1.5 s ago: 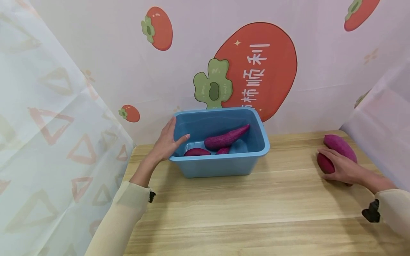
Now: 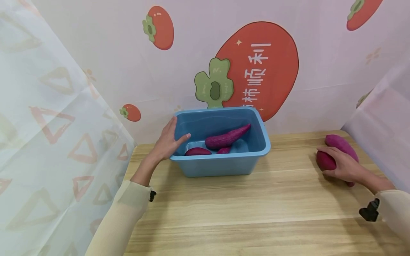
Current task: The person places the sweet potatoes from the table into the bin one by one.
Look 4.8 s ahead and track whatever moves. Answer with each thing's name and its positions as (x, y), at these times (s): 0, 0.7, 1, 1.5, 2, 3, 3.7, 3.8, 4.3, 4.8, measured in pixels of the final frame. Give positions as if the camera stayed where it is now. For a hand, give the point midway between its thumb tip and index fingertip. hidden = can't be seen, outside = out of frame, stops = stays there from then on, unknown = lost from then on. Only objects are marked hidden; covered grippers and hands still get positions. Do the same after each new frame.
short dark purple sweet potato: (330, 164) (329, 160) (330, 158) (328, 153) (326, 149) (318, 146) (310, 143) (310, 142) (305, 137) (300, 134)
right hand: (322, 162) (321, 159) (321, 157) (320, 151) (317, 147) (308, 144) (300, 141) (300, 140) (295, 135) (290, 132)

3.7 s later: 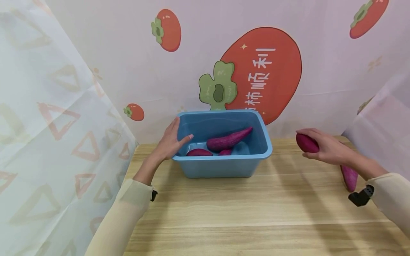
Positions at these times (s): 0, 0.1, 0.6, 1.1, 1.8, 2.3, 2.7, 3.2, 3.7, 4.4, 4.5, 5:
short dark purple sweet potato: (311, 146) (311, 146) (307, 141) (302, 138) (298, 134) (294, 131) (291, 129) (285, 128) (278, 127) (268, 127) (266, 128) (259, 128)
right hand: (301, 144) (301, 144) (297, 139) (292, 136) (288, 133) (284, 129) (280, 127) (275, 126) (267, 127) (258, 127) (256, 127) (249, 127)

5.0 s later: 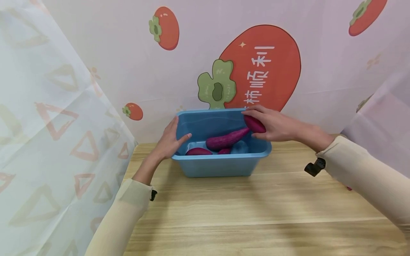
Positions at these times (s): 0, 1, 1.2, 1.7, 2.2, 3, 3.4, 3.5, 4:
short dark purple sweet potato: (258, 127) (237, 153) stops
right hand: (248, 126) (248, 124) (249, 124) (252, 124) (259, 124) (276, 125) (285, 126) (288, 126) (299, 130)

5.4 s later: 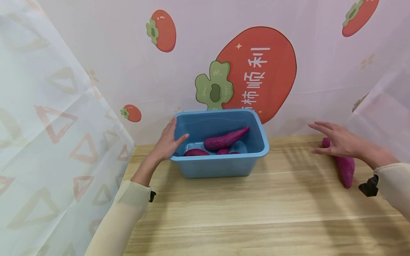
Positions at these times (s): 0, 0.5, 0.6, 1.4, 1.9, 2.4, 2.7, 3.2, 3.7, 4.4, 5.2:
right hand: (313, 140) (317, 141) (318, 141) (327, 144) (328, 147) (328, 148) (330, 150) (329, 152) (330, 152) (331, 150) (329, 145)

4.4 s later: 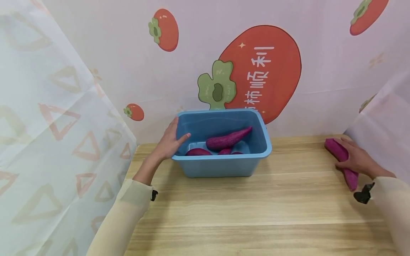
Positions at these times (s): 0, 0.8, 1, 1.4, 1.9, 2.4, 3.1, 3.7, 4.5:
long curved purple sweet potato: (346, 160) (344, 154) (344, 153) (342, 151) (341, 150) (339, 148) (335, 145) (331, 143) (325, 140)
right hand: (336, 152) (335, 146) (334, 145) (333, 143) (331, 141) (328, 140) (322, 136) (317, 135) (311, 131)

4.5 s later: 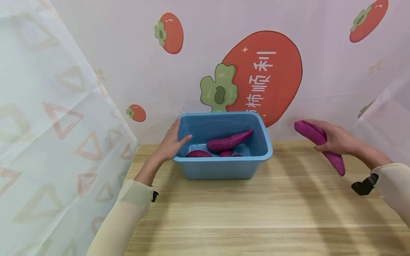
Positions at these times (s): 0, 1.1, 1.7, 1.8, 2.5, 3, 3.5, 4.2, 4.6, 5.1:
long curved purple sweet potato: (325, 143) (317, 136) (309, 134) (308, 133) (297, 130) (288, 127) (276, 124) (262, 118) (255, 116) (248, 116)
right hand: (311, 135) (302, 130) (292, 128) (291, 128) (279, 125) (270, 123) (259, 120) (245, 115) (238, 114) (231, 114)

